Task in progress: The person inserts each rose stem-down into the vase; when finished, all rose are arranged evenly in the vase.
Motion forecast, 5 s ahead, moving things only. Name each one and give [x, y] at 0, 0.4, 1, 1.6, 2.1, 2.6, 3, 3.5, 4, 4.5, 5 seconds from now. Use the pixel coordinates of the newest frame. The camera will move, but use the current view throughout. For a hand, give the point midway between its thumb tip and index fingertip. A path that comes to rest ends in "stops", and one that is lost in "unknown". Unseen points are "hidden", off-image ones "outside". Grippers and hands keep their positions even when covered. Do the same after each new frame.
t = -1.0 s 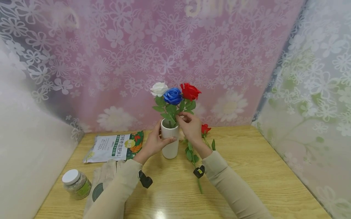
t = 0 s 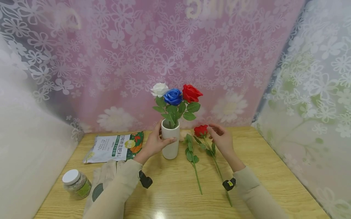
red rose: [201, 131] [201, 131] [201, 131] [202, 132] [203, 132] [205, 130] [208, 120] [225, 103] [245, 87] [259, 71] [272, 75]
right hand: [211, 126] [219, 139] [222, 152] [219, 158] [219, 158] [220, 158] [221, 151] [224, 138] [225, 124] [224, 110] [222, 105]

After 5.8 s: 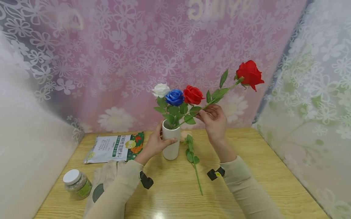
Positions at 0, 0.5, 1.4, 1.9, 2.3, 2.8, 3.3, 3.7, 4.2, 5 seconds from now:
red rose: [249, 75] [211, 70] [167, 79] [161, 85] [158, 86] [161, 90] stops
right hand: [206, 109] [189, 114] [178, 119] [177, 121] [175, 123] [176, 126] [187, 129] [194, 134] [200, 144] [197, 153]

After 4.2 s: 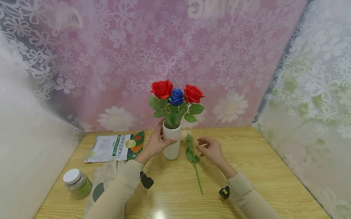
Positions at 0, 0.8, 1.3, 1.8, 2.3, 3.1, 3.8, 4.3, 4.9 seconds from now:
peach rose: [185, 134] [186, 134] [188, 133] [200, 122] [212, 109] [243, 97] [252, 93] [233, 88] [223, 88]
right hand: [200, 143] [197, 152] [198, 151] [204, 142] [208, 135] [220, 119] [219, 107] [204, 110] [200, 112]

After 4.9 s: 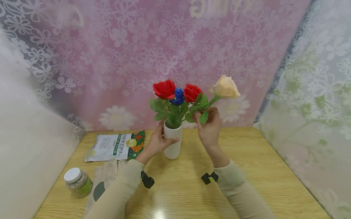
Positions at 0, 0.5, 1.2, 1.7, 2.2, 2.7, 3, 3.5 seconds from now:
peach rose: [225, 88] [193, 95] [181, 99] [178, 99] [181, 98] [183, 103] [178, 101] [177, 104]
right hand: [201, 111] [184, 118] [181, 122] [179, 122] [180, 119] [179, 123] [180, 120] [181, 120]

